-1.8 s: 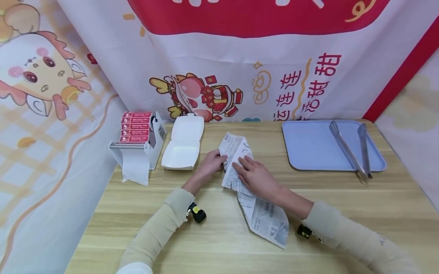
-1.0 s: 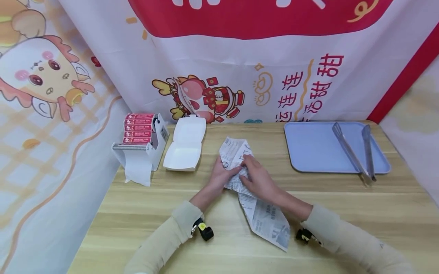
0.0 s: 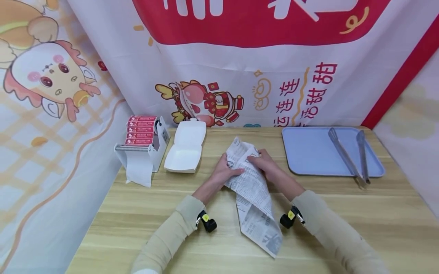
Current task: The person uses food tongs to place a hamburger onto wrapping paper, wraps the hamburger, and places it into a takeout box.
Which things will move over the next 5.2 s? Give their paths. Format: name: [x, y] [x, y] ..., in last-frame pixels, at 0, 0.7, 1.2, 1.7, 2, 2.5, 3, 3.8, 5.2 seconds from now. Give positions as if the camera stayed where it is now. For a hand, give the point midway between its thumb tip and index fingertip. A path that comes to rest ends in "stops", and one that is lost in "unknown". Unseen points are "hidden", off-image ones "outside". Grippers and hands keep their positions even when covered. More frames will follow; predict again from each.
hamburger in newspaper-print wrapping paper: [247, 178] [247, 177] [248, 177] [247, 177] [248, 177] [247, 178] [246, 180] [245, 183] [247, 188]
left hand: [236, 161] [237, 163] [236, 162] [238, 164] [237, 163] [238, 164] [236, 163] [227, 169] [249, 174]
right hand: [248, 156] [251, 157] [252, 159] [254, 160] [255, 160] [255, 165] [255, 163] [255, 169] [259, 165]

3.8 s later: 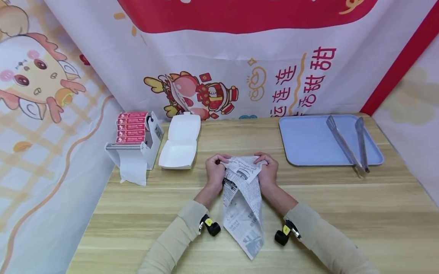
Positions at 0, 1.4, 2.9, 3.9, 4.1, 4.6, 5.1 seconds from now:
left hand: [223, 165] [246, 169] [219, 164] [217, 165] [215, 167] [216, 166] [218, 167]
right hand: [252, 163] [256, 159] [235, 179] [235, 185] [235, 186] unknown

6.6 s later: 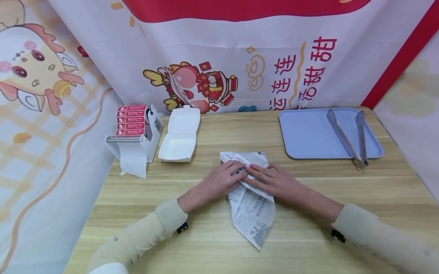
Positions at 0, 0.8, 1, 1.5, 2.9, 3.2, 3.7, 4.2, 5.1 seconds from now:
left hand: [242, 177] [238, 188] [239, 185] [236, 182] [234, 183] [234, 181] [232, 176] [228, 174] [225, 169]
right hand: [251, 182] [252, 181] [252, 178] [253, 181] [254, 185] [255, 188] [263, 177] [261, 171] [260, 170]

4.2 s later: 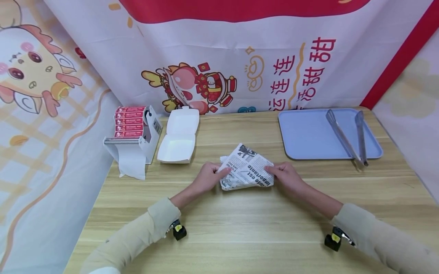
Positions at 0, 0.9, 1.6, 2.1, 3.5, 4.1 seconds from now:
hamburger in newspaper-print wrapping paper: [246, 170] [246, 171] [251, 172] [252, 171] [238, 171] [235, 170]
left hand: [227, 175] [224, 170] [246, 174] [249, 175] [236, 174] [239, 172]
right hand: [260, 172] [259, 171] [266, 179] [265, 186] [270, 171] [246, 161]

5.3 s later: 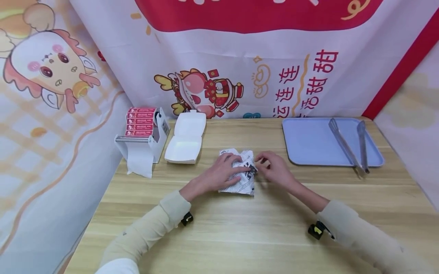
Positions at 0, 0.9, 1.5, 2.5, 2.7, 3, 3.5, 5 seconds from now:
hamburger in newspaper-print wrapping paper: [239, 172] [239, 167] [244, 164] [236, 164] stops
left hand: [243, 173] [232, 169] [238, 166] [131, 159] [122, 158] [125, 163] [122, 175] [119, 140]
right hand: [252, 164] [238, 158] [240, 158] [235, 167] unknown

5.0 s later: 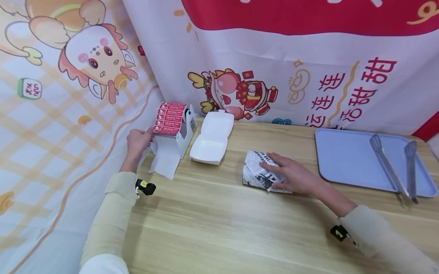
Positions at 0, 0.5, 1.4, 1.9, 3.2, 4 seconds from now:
left hand: [150, 134] [150, 133] [150, 135] [150, 136] [149, 144] [146, 145]

